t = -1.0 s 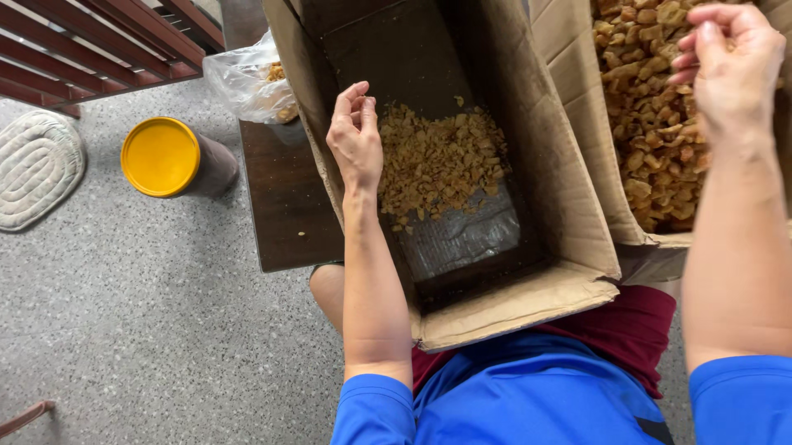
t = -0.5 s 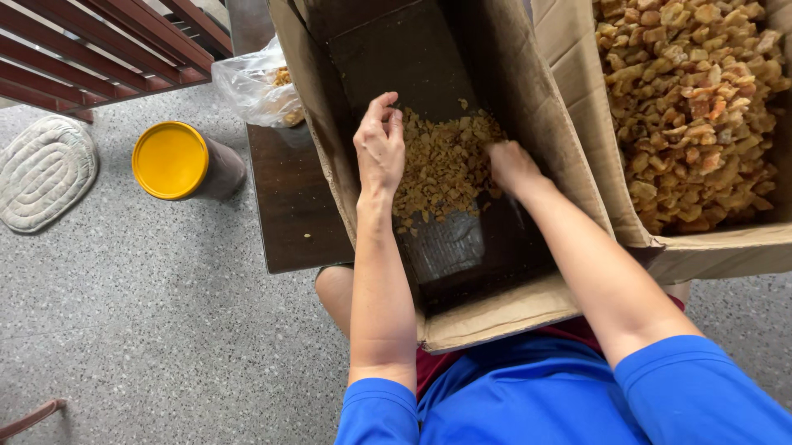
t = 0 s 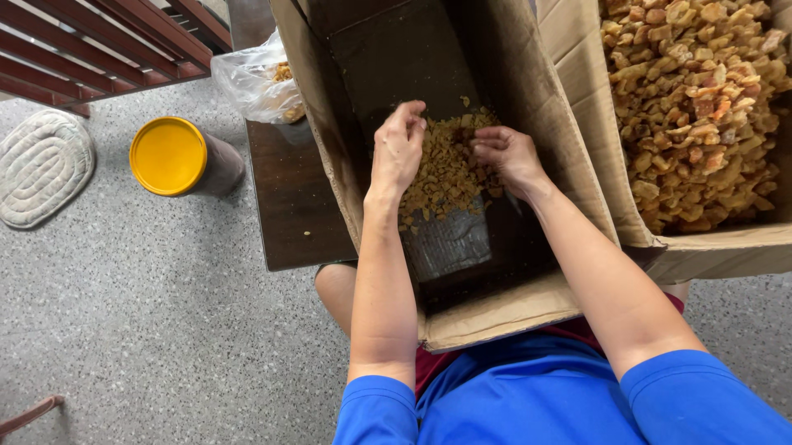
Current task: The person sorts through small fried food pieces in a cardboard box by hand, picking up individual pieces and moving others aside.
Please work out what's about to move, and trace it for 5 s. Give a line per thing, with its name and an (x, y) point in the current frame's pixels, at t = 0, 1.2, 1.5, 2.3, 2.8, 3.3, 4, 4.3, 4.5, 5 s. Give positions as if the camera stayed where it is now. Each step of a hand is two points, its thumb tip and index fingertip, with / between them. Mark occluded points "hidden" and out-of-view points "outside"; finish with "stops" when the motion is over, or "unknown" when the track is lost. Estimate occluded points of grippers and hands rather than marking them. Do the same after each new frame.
small golden fried pieces: (480, 148) (453, 145) (440, 152) (444, 157) (478, 121) (726, 93) hidden hidden hidden hidden
small golden fried piece: hidden hidden hidden hidden hidden hidden (415, 166) (440, 143) (623, 78) hidden
left hand: (421, 121)/(421, 105) (415, 144)/(419, 120) (435, 147)/(439, 137) (436, 147)/(438, 146) (404, 117)/(398, 111) (339, 102)/(332, 91) (348, 103)/(344, 92) (350, 102)/(345, 91) (355, 102)/(347, 90) (339, 102)/(333, 93)
right hand: (479, 149)/(477, 136) (451, 145)/(446, 137) (451, 147)/(442, 143) (469, 132)/(444, 142) (483, 115)/(474, 123) (693, 65)/(687, 55) (426, 184)/(418, 172) (457, 142)/(442, 138) (637, 76)/(623, 70) (507, 136)/(495, 127)

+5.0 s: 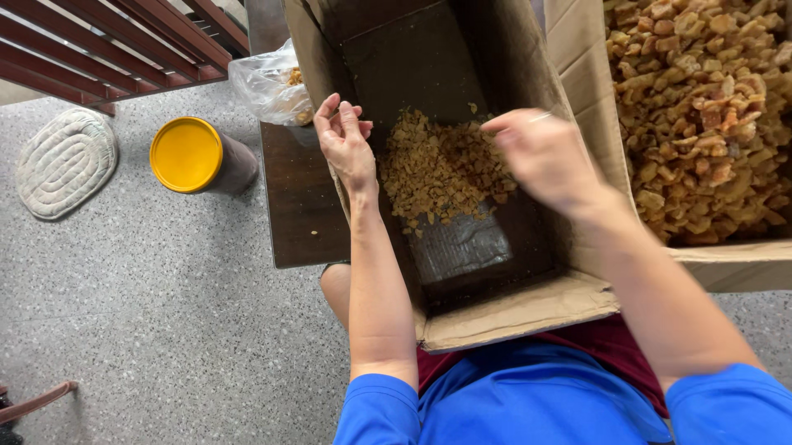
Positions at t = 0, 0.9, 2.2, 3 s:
left hand: (344, 104)/(339, 96) (347, 102)/(344, 94) (363, 102)/(355, 92) (452, 160)/(456, 146)
right hand: (506, 141)/(495, 132) (459, 163)/(459, 130) (422, 209)/(408, 202) (461, 157)/(447, 143)

